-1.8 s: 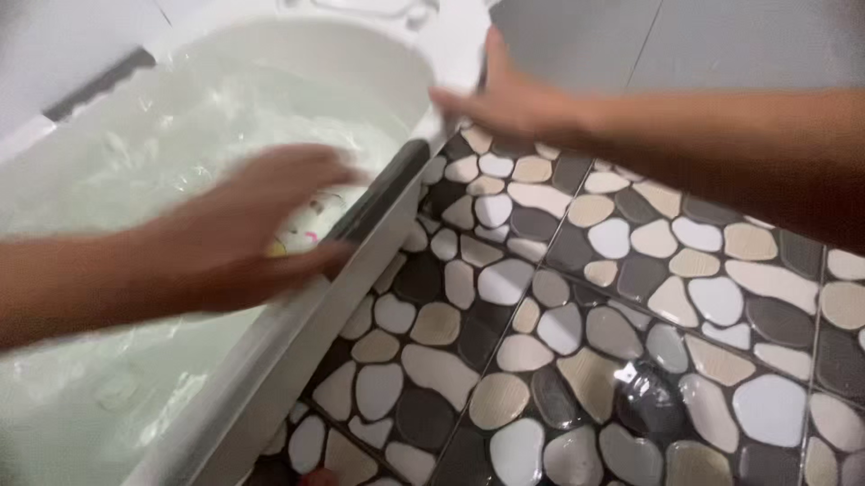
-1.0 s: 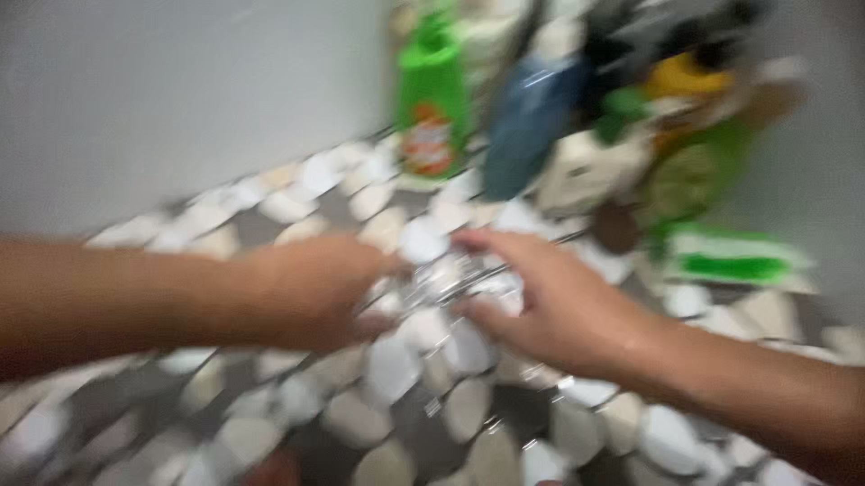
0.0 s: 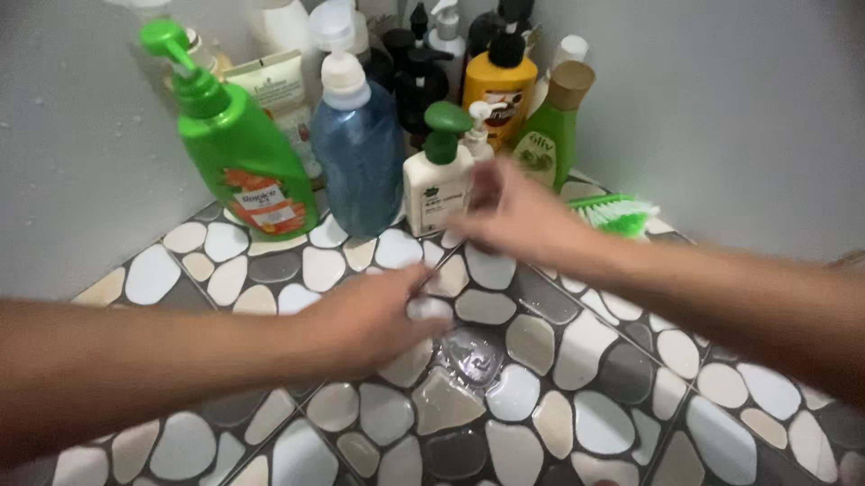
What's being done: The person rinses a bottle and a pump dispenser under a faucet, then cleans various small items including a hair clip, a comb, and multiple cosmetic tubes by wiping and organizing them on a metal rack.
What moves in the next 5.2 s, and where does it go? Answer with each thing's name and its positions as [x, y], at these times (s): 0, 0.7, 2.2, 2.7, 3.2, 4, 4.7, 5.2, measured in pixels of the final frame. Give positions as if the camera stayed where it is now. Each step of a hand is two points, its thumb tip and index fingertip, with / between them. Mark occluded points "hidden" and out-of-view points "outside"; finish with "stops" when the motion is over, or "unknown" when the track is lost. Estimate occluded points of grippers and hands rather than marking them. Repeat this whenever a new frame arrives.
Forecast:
white bottle with green pump: [439, 185] [437, 215] [417, 199] [380, 176] [149, 218] hidden hidden hidden
left hand: [451, 324]/[433, 272] [420, 277]/[366, 212] [423, 271]/[393, 212] [397, 309]/[330, 208] [223, 395]/[152, 273] unknown
right hand: [443, 231]/[464, 181] [444, 208]/[455, 161] [422, 194]/[425, 221] [390, 205]/[350, 188] [108, 264]/[151, 233] unknown

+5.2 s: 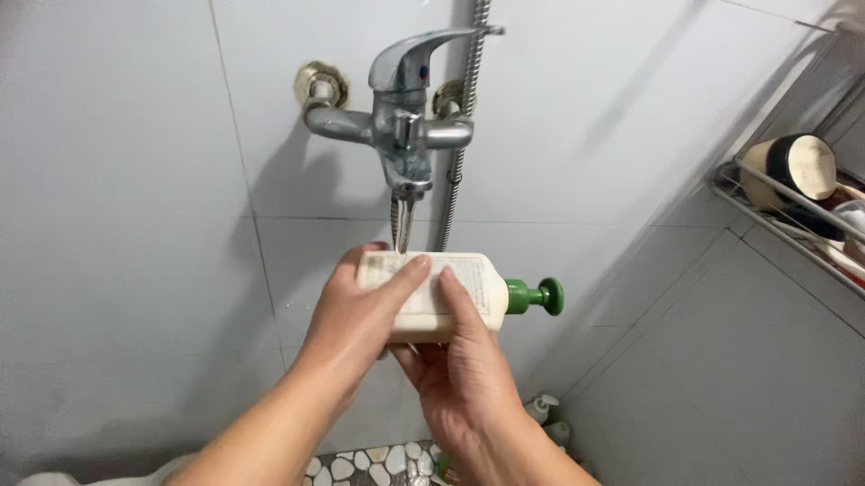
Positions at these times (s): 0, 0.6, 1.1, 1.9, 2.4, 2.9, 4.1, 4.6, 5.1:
white bottle with green pump: [435, 296] [442, 294] [442, 302] [434, 294] [430, 310] [434, 317] [424, 339] [441, 338] [446, 320]
left hand: [404, 262]/[383, 270] [374, 247]/[389, 268] [393, 266]/[407, 285] [391, 266]/[405, 256] [406, 245]/[411, 255] [406, 264]/[422, 255] [449, 256]/[441, 289] [478, 266]/[470, 285] [436, 233]/[448, 267]
right hand: [448, 277]/[427, 296] [456, 269]/[449, 284] [464, 270]/[456, 274] [445, 252]/[412, 271] [437, 270]/[410, 298] [439, 275]/[411, 300] [400, 315]/[439, 307] [423, 316]/[469, 314] [466, 289]/[424, 322]

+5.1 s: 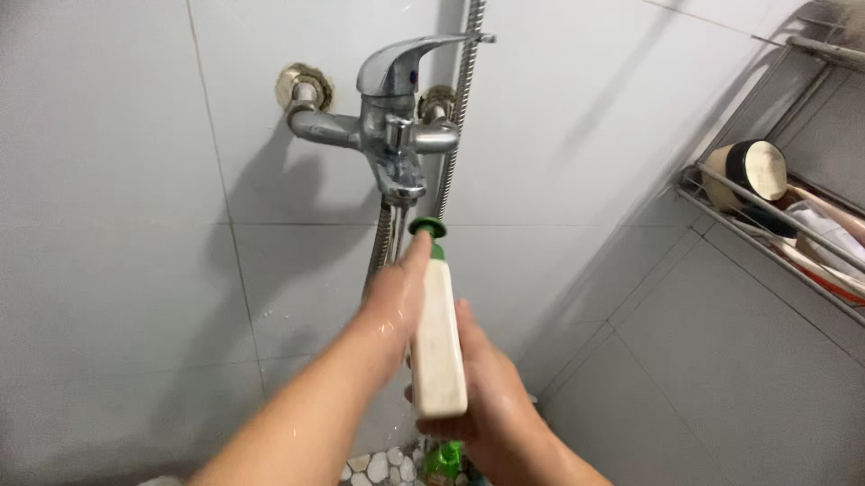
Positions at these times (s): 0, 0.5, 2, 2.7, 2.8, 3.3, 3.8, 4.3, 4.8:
white bottle with green pump: [437, 331] [426, 328] [442, 313] [437, 300] [437, 295] [425, 297] [424, 301] [424, 288] [433, 303]
left hand: [427, 242]/[437, 277] [417, 260]/[405, 262] [475, 275]/[432, 254] [465, 310]/[417, 250] [467, 302]/[419, 242] [434, 289]/[424, 252] [431, 311]/[408, 260] [401, 282]/[403, 302] [417, 290]/[405, 312]
right hand: [460, 299]/[414, 333] [450, 294]/[407, 331] [428, 285]/[415, 313] [453, 277]/[407, 283] [447, 276]/[399, 294] [434, 279]/[405, 301] [434, 291]/[397, 317] [439, 282]/[425, 307] [453, 285]/[448, 297]

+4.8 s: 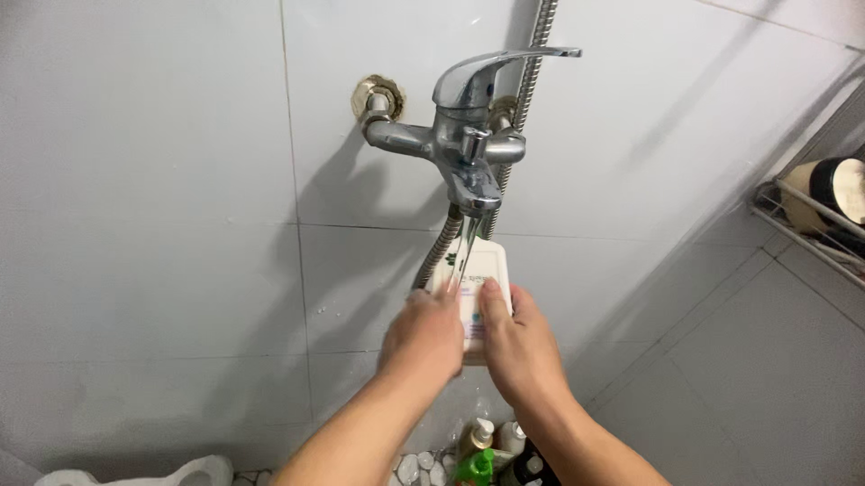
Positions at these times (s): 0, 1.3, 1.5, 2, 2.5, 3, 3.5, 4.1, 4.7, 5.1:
white bottle with green pump: [470, 300] [461, 337] [457, 344] [463, 350] [452, 334] [465, 324] [459, 331] [440, 348] [450, 342] [447, 350]
left hand: [455, 286]/[439, 307] [447, 281]/[441, 280] [468, 288]/[453, 284] [455, 294]/[431, 283] [429, 287]/[433, 309] [463, 300]/[434, 259] [449, 316]/[421, 269] [448, 289]/[452, 292] [462, 321]/[453, 286] [459, 317]/[455, 292]
right hand: [493, 284]/[485, 295] [489, 325]/[477, 330] [484, 330]/[478, 332] [471, 301]/[454, 346] [469, 292]/[455, 330] [504, 303]/[471, 318] [467, 316]/[448, 332] [427, 360]/[404, 357] [448, 365]/[431, 354] [441, 372]/[419, 356]

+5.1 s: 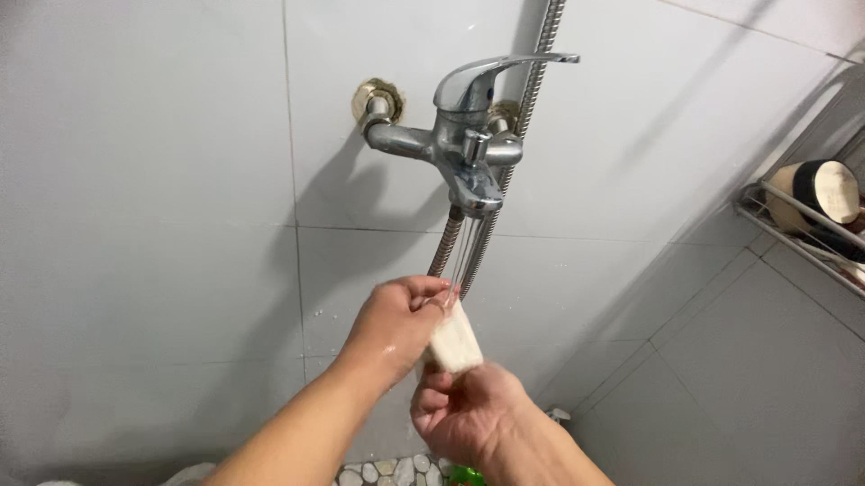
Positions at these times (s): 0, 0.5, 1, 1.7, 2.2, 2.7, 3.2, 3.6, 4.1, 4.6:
white bottle with green pump: [453, 340] [451, 332] [444, 339] [452, 329] [454, 328] [466, 313] [480, 307] [474, 318] [472, 335] [465, 331]
left hand: [465, 307]/[460, 284] [458, 319]/[447, 290] [450, 294]/[443, 291] [465, 312]/[445, 284] [460, 295]/[443, 279] [492, 315]/[442, 273] [492, 334]/[444, 269] [485, 301]/[456, 264] [473, 312]/[472, 286] [463, 286]/[458, 279]
right hand: [447, 362]/[425, 347] [446, 370]/[436, 354] [447, 360]/[431, 354] [453, 333]/[431, 334] [478, 338]/[442, 342] [476, 323]/[445, 324] [490, 311]/[458, 324] [470, 330]/[450, 333] [459, 361]/[447, 351] [459, 358]/[449, 351]

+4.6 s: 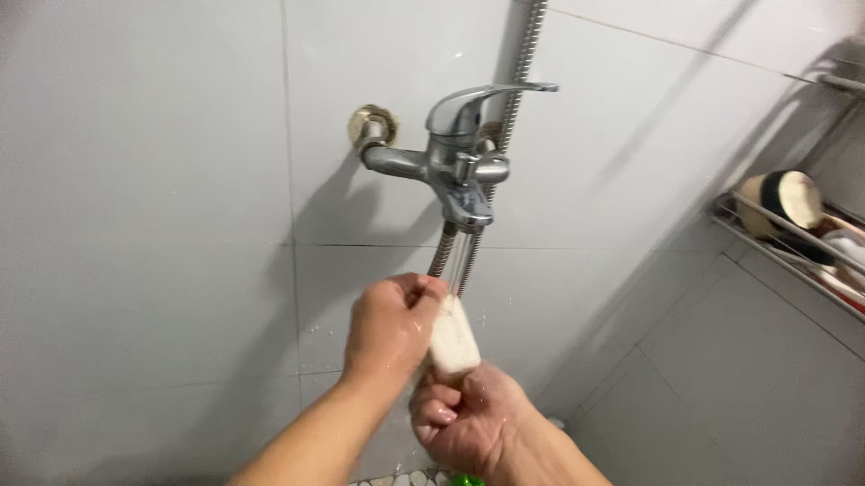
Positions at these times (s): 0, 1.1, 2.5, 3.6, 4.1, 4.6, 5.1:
white bottle with green pump: [453, 340] [427, 332] [425, 329] [426, 321] [426, 319] [431, 324] [440, 331]
left hand: [450, 296]/[446, 288] [398, 287]/[413, 299] [391, 269]/[402, 284] [393, 258]/[399, 263] [403, 272]/[400, 270] [414, 269]/[414, 268] [429, 283]/[423, 274]
right hand: [448, 367]/[437, 360] [469, 304]/[449, 347] [432, 281]/[422, 290] [441, 283]/[422, 286] [437, 282]/[429, 278] [455, 281]/[441, 272] [450, 274]/[446, 265]

